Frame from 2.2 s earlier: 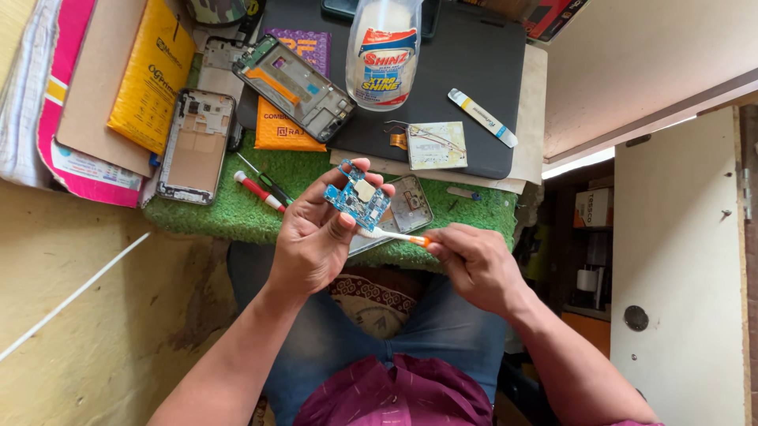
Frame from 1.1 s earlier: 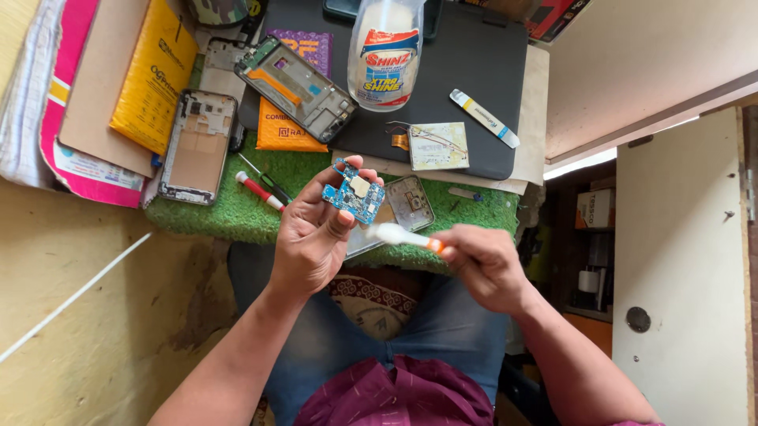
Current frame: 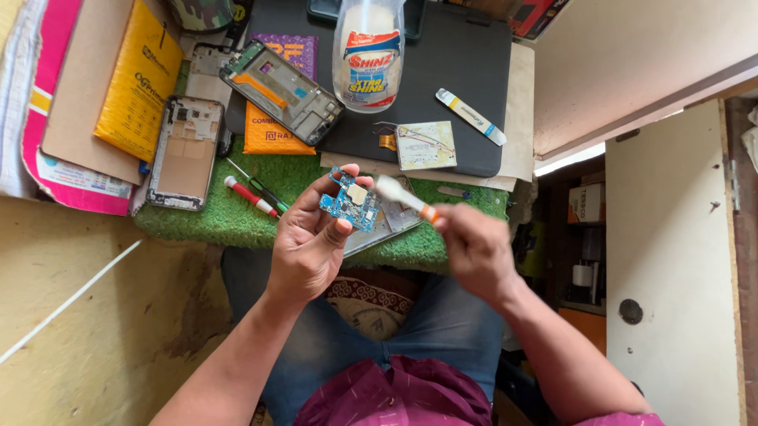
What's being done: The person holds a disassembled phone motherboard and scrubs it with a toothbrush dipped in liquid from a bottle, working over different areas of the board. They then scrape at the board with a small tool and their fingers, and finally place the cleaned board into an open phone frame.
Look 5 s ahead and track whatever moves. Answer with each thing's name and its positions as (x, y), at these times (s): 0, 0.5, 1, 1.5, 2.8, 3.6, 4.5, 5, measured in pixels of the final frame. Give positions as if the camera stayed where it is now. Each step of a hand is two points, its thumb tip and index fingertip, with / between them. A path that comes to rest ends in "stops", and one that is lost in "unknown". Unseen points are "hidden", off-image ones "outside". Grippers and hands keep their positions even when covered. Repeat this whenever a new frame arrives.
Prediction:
blue phone motherboard: (352, 201) (352, 197) (353, 196) (356, 199) (356, 200) (354, 198) (362, 205) (377, 217)
orange and white toothbrush: (430, 214) (418, 233) (423, 237) (437, 223) (426, 219) (420, 240) stops
left hand: (348, 220)/(350, 169) (347, 222)/(350, 172) (347, 219)/(352, 168) (353, 219)/(354, 167) (363, 220)/(357, 165) (370, 228)/(363, 172) (384, 236)/(378, 186) (394, 242)/(389, 189)
right hand: (442, 221)/(434, 217) (434, 235)/(427, 228) (432, 237)/(424, 229) (448, 226)/(435, 218) (433, 233)/(416, 202) (427, 251)/(406, 226) (424, 247)/(406, 221) (424, 243)/(410, 217)

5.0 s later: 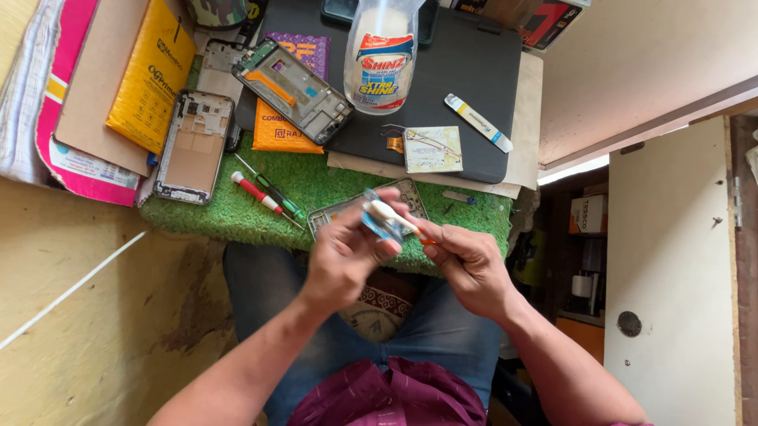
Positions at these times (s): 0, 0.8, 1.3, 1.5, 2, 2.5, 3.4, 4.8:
blue phone motherboard: (380, 219) (358, 200) (376, 215) (373, 216) (369, 211) (371, 206) (369, 149) (388, 189)
orange and white toothbrush: (424, 238) (417, 246) (439, 226) (440, 221) (445, 221) (445, 225) (417, 190) (430, 183)
left hand: (397, 244)/(393, 192) (377, 233)/(373, 180) (387, 240)/(387, 189) (387, 239)/(386, 189) (383, 234)/(381, 186) (389, 230)/(386, 181) (397, 168)/(367, 88) (394, 207)/(389, 147)
right hand: (426, 247)/(413, 220) (422, 257)/(407, 226) (447, 239)/(428, 209) (450, 241)/(434, 212) (454, 238)/(436, 211) (455, 239)/(433, 217) (433, 211)/(408, 159) (435, 200)/(414, 166)

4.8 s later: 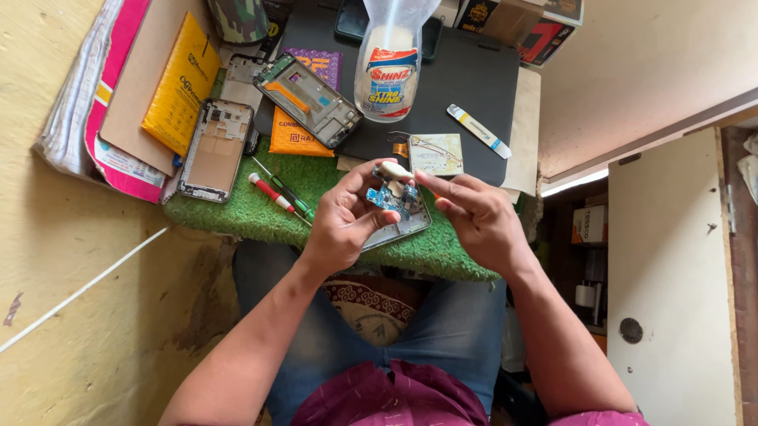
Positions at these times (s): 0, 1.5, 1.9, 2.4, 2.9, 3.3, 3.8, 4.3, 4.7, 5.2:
blue phone motherboard: (393, 194) (401, 193) (404, 200) (399, 200) (384, 182) (408, 200) (409, 211) (379, 195) (383, 200) (374, 193)
orange and white toothbrush: (434, 189) (426, 220) (440, 210) (439, 212) (474, 182) (470, 245) (481, 204) (463, 193) (427, 211) (435, 214)
left hand: (399, 211)/(395, 154) (407, 218)/(405, 169) (412, 221)/(414, 175) (404, 220)/(407, 167) (384, 201)/(385, 151) (414, 218)/(408, 182) (402, 237)/(408, 182) (370, 215)/(379, 164) (379, 221)/(382, 172) (378, 209)/(383, 167)
right hand: (439, 206)/(418, 173) (437, 237)/(413, 207) (454, 225)/(431, 190) (446, 226)/(427, 199) (469, 200)/(460, 168) (429, 234)/(438, 213) (445, 206)/(443, 220) (456, 197)/(445, 198) (424, 213)/(418, 217) (433, 221)/(431, 226)

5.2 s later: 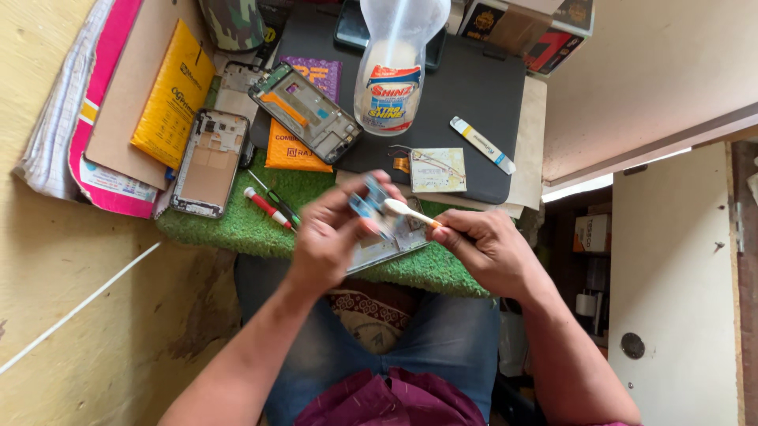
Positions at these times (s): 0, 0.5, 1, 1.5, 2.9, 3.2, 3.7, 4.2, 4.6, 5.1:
orange and white toothbrush: (436, 225) (420, 240) (420, 239) (418, 237) (428, 228) (424, 234) (417, 238) (421, 234) (433, 220) (428, 220)
left hand: (378, 222)/(384, 177) (376, 230)/(378, 178) (379, 233)/(381, 182) (383, 232)/(380, 180) (381, 229)/(381, 180) (363, 228)/(367, 171) (357, 221)/(362, 168) (357, 221)/(363, 167) (365, 223)/(370, 171) (379, 221)/(380, 174)
right hand: (433, 233)/(432, 237) (415, 247)/(416, 248) (416, 248)/(415, 253) (417, 244)/(419, 249) (427, 233)/(432, 238) (420, 241)/(419, 242) (419, 246)/(420, 246) (419, 241)/(420, 242) (426, 226)/(422, 226) (426, 227)/(424, 229)

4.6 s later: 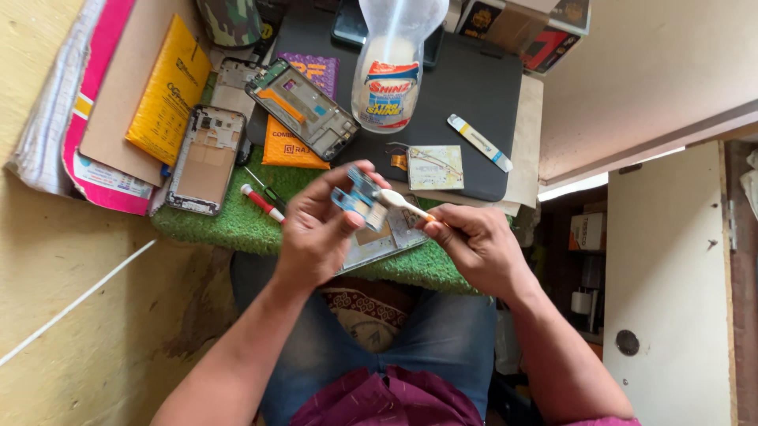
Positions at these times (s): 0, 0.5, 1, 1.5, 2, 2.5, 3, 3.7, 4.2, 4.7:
blue phone motherboard: (361, 199) (376, 208) (360, 194) (385, 213) (381, 207) (382, 208) (391, 214) (373, 204) (372, 194) (363, 192)
orange and white toothbrush: (430, 218) (425, 218) (437, 212) (430, 223) (423, 229) (425, 236) (424, 238) (437, 219) (430, 215) (424, 223)
left hand: (363, 220)/(368, 169) (377, 219)/(377, 172) (356, 215)/(353, 159) (387, 232)/(388, 181) (380, 234)/(382, 181) (387, 233)/(389, 182) (393, 237)/(394, 186) (374, 224)/(377, 173) (362, 197)/(376, 168) (355, 195)/(371, 175)
right hand: (424, 224)/(419, 224) (423, 225)/(421, 227) (435, 218)/(423, 215) (426, 230)/(422, 231) (417, 239)/(422, 241) (422, 247)/(422, 242) (421, 245)/(420, 241) (437, 229)/(437, 234) (426, 220)/(432, 218) (420, 229)/(433, 234)

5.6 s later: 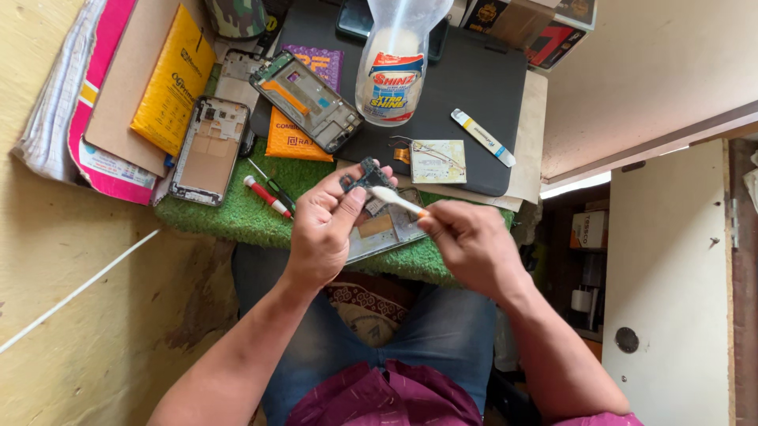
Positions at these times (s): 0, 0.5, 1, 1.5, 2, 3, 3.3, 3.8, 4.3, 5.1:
blue phone motherboard: (368, 187) (369, 183) (361, 179) (357, 179) (378, 202) (395, 212) (397, 216) (402, 232) (414, 248) (412, 249)
orange and white toothbrush: (424, 214) (401, 227) (429, 204) (434, 199) (484, 166) (435, 207) (439, 217) stops
small metal scraper blade: hidden (461, 206) (461, 206) (461, 206) (461, 206) hidden hidden (480, 211) (441, 251) (448, 256)
left hand: (364, 191)/(381, 170) (350, 182)/(373, 163) (341, 174)/(364, 157) (337, 174)/(358, 158) (364, 192)/(378, 169) (395, 233)/(390, 173) (397, 251)/(388, 168) (403, 249)/(397, 182) (414, 267)/(399, 187) (412, 269)/(403, 190)
right hand: (420, 224)/(423, 224) (401, 227)/(411, 228) (430, 207)/(433, 212) (432, 200)/(436, 205) (474, 177)/(467, 163) (448, 201)/(454, 196) (466, 211)/(471, 208) (483, 218)/(486, 215) (444, 255)/(456, 246) (445, 268)/(455, 259)

